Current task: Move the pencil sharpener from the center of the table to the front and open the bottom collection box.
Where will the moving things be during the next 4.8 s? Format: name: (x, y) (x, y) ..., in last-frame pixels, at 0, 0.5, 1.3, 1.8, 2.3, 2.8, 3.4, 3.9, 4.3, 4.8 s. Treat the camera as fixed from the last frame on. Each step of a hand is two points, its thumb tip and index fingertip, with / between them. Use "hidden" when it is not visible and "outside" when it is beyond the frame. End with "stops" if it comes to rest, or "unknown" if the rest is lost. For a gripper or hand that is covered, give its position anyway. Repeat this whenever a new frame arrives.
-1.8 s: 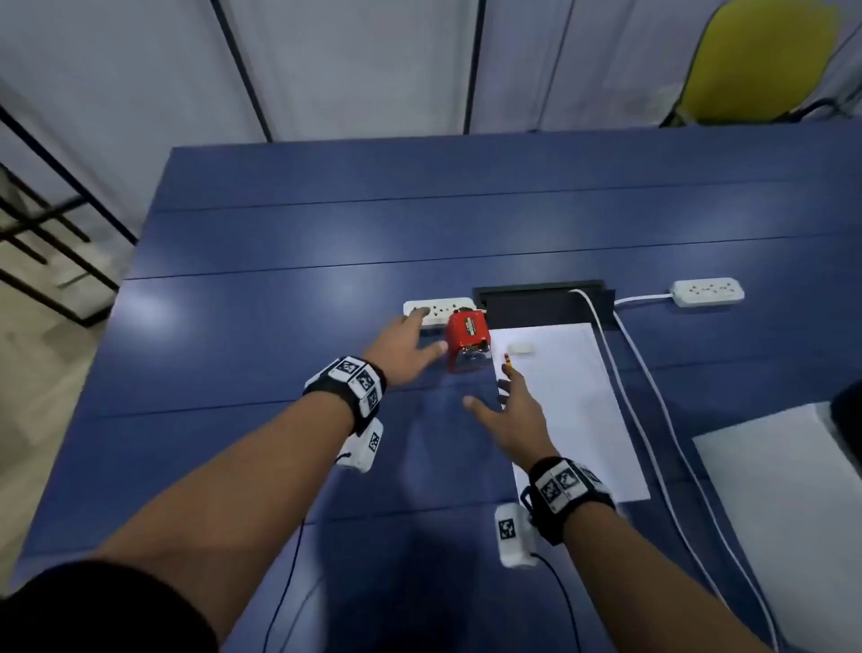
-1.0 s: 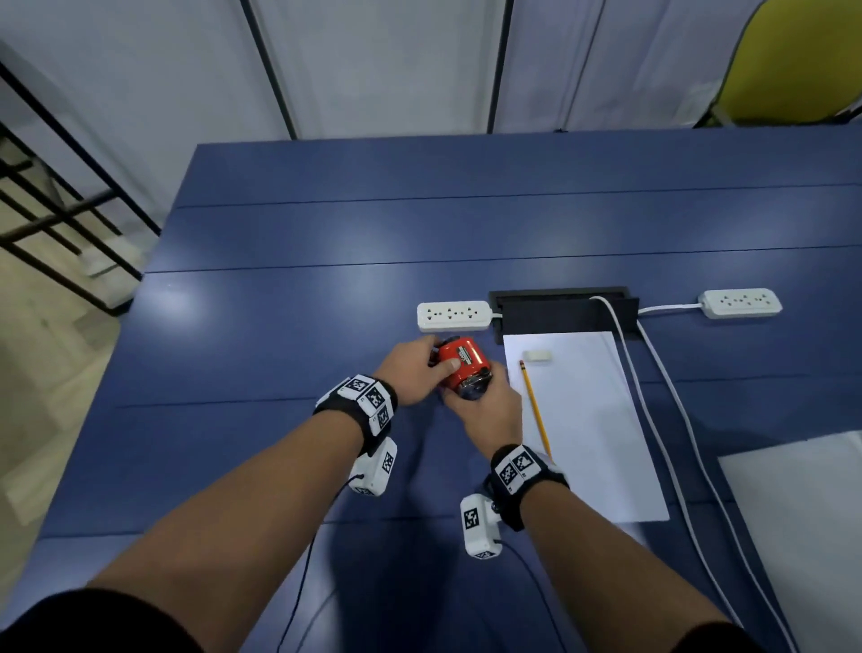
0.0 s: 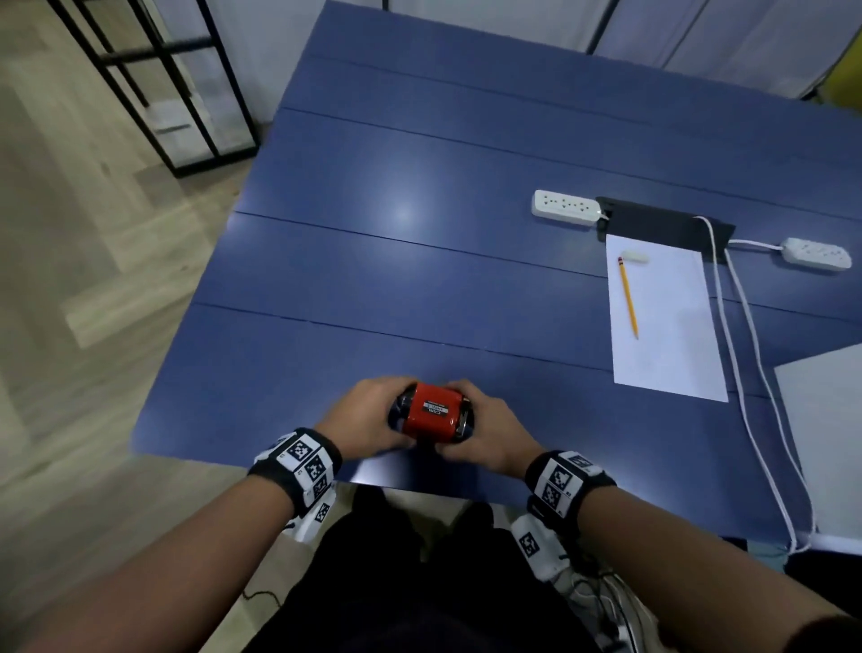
left hand: (413, 447)/(422, 393) (426, 448)/(423, 395) (415, 460)/(382, 436) (425, 452)/(403, 433) (425, 446)/(413, 424) (419, 459)/(396, 444) (416, 442)/(436, 384) (416, 450)/(464, 391) (416, 450)/(454, 407) (417, 449)/(452, 403)
right hand: (440, 451)/(439, 395) (443, 449)/(444, 403) (441, 449)/(438, 397) (433, 460)/(424, 393) (427, 465)/(419, 392) (429, 457)/(421, 388) (434, 463)/(457, 384) (425, 456)/(465, 432) (436, 459)/(473, 442) (431, 451)/(461, 417)

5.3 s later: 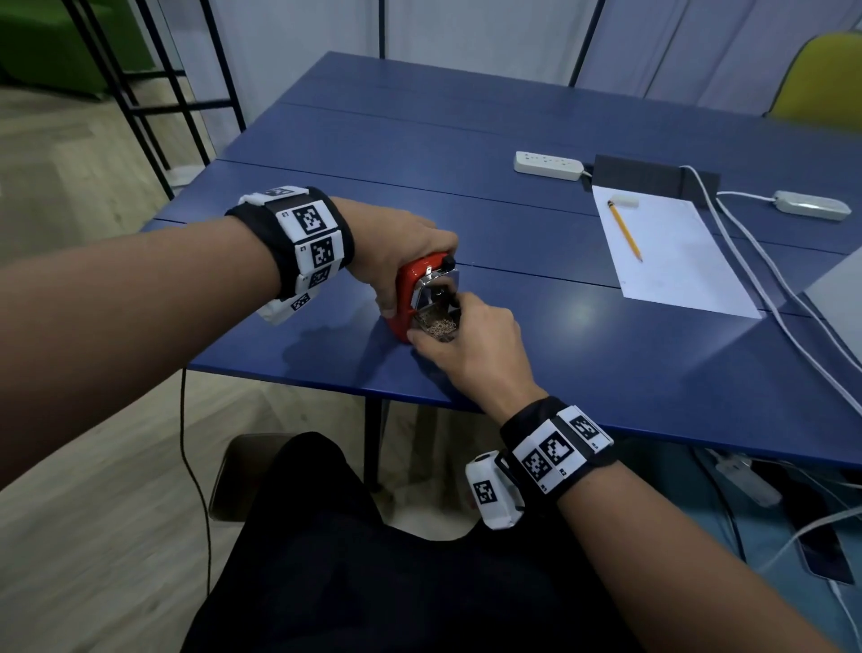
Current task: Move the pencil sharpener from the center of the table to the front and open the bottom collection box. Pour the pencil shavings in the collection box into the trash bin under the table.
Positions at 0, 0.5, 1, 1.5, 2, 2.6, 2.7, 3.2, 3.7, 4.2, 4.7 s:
red pencil sharpener: (426, 295) (425, 277) (426, 262) stops
clear plastic shavings box: (438, 322) (452, 324) (453, 337) (429, 350) (398, 353) (286, 402) (257, 413) (207, 452) (268, 452) (261, 468) (260, 467)
left hand: (385, 320)/(434, 267) (392, 302)/(440, 245) (403, 333)/(403, 251) (410, 380)/(421, 293) (380, 384)/(386, 322) (263, 441)/(264, 362) (234, 455)/(234, 377) (181, 487)/(186, 429) (174, 455)/(194, 437) (157, 439)/(179, 435) (158, 439)/(182, 435)
right hand: (410, 327)/(448, 309) (433, 332)/(473, 308) (444, 361)/(484, 308) (431, 377)/(452, 322) (409, 363)/(421, 326) (317, 378)/(303, 398) (289, 389)/(274, 408) (231, 446)/(228, 452) (270, 454)/(282, 441) (273, 481)/(275, 460) (274, 478)/(273, 461)

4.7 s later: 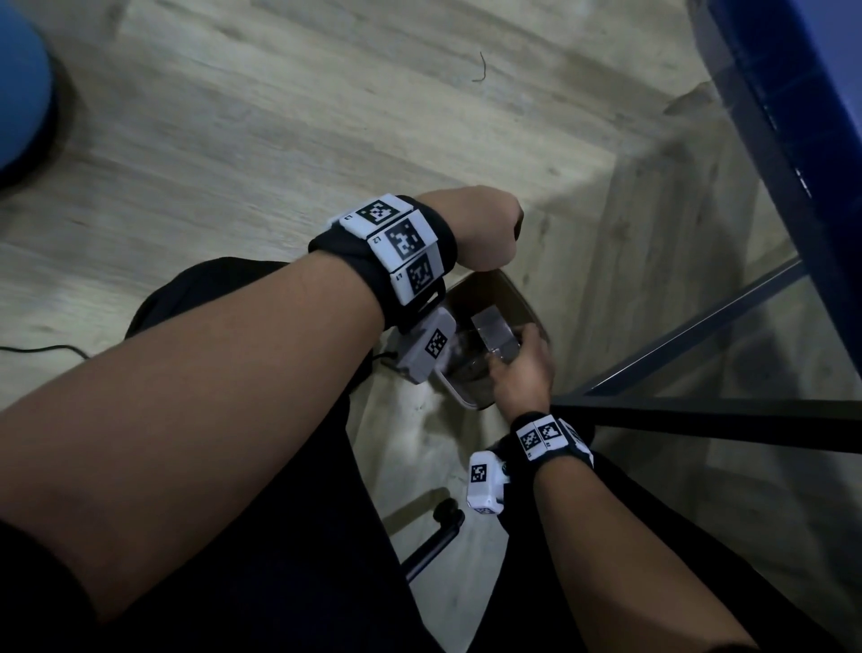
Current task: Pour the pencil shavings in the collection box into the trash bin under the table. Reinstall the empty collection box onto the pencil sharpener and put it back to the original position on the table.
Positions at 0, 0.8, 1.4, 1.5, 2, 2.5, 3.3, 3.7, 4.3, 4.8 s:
clear plastic shavings box: (494, 333) (499, 325) (519, 319) (491, 327) (504, 334) (528, 340) outside hidden outside outside
left hand: (485, 237)/(496, 247) (495, 236)/(510, 246) (496, 235)/(510, 242) (497, 234)/(511, 242) (499, 238)/(514, 241) (510, 282)/(522, 254) outside unknown
right hand: (496, 359)/(511, 341) (503, 339)/(523, 331) (504, 340)/(527, 325) (493, 356)/(513, 333) (504, 364)/(519, 341) (545, 345)/(547, 348) outside unknown

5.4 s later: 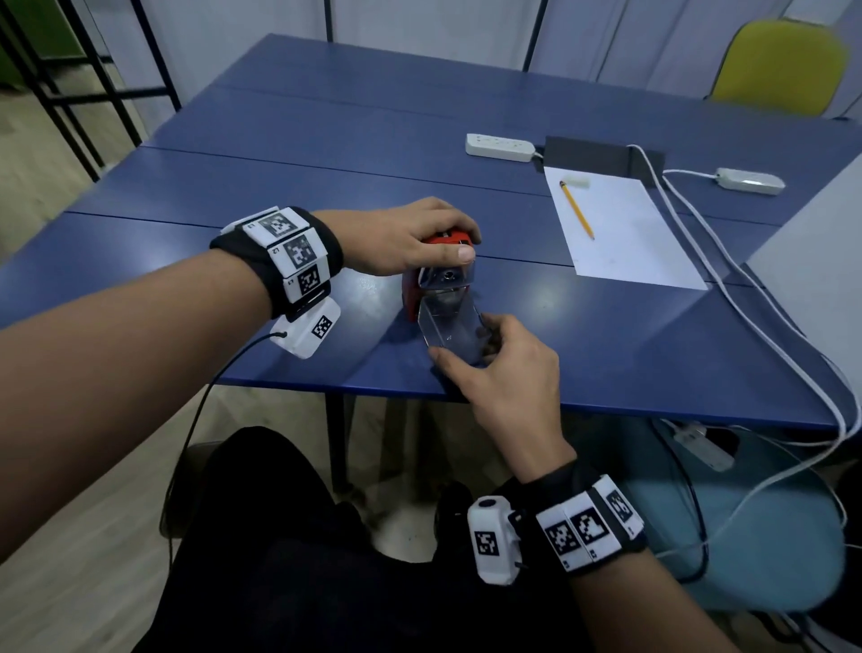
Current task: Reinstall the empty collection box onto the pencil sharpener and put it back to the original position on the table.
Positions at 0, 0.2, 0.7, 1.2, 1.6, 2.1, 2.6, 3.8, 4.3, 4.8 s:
clear plastic shavings box: (453, 323) (449, 321) (450, 314) (447, 310) (448, 315) (444, 314) (443, 310) (443, 299) stops
left hand: (468, 254)/(475, 244) (471, 255)/(476, 246) (467, 254)/(473, 244) (470, 255)/(475, 246) (468, 256)/(474, 246) (468, 257)/(473, 246) (465, 276)/(477, 216) (426, 330)/(413, 262) (421, 321)/(412, 266) (450, 262)/(436, 227)
right hand: (432, 346)/(477, 319) (427, 341)/(473, 317) (425, 327)/(470, 306) (417, 320)/(465, 298) (440, 327)/(472, 300) (467, 310)/(472, 315) (465, 311)/(472, 314) (448, 316)/(447, 280) (450, 304)/(454, 285) (412, 314)/(455, 259)

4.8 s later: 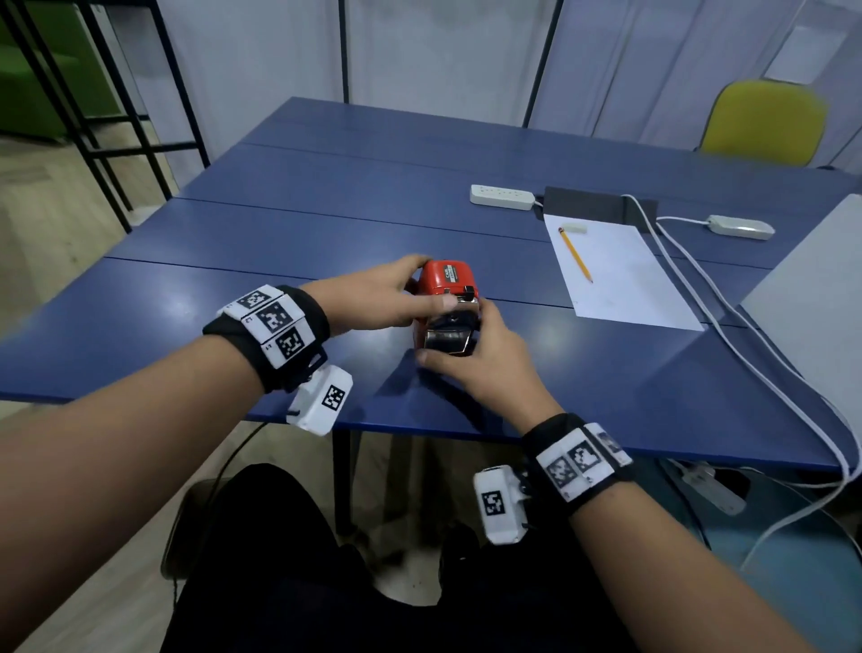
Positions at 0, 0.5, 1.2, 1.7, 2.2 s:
red pencil sharpener: (447, 306) (464, 299) (536, 230) (530, 193) (524, 197)
clear plastic shavings box: (450, 339) (469, 331) (527, 262) hidden hidden
left hand: (456, 306)/(443, 273) (468, 284)/(457, 278) (404, 370)/(388, 317) (401, 371)/(391, 304) (402, 371)/(396, 307)
right hand: (420, 354)/(461, 302) (433, 328)/(474, 304) (514, 242)/(542, 234) (506, 200)/(539, 196) (503, 205)/(539, 198)

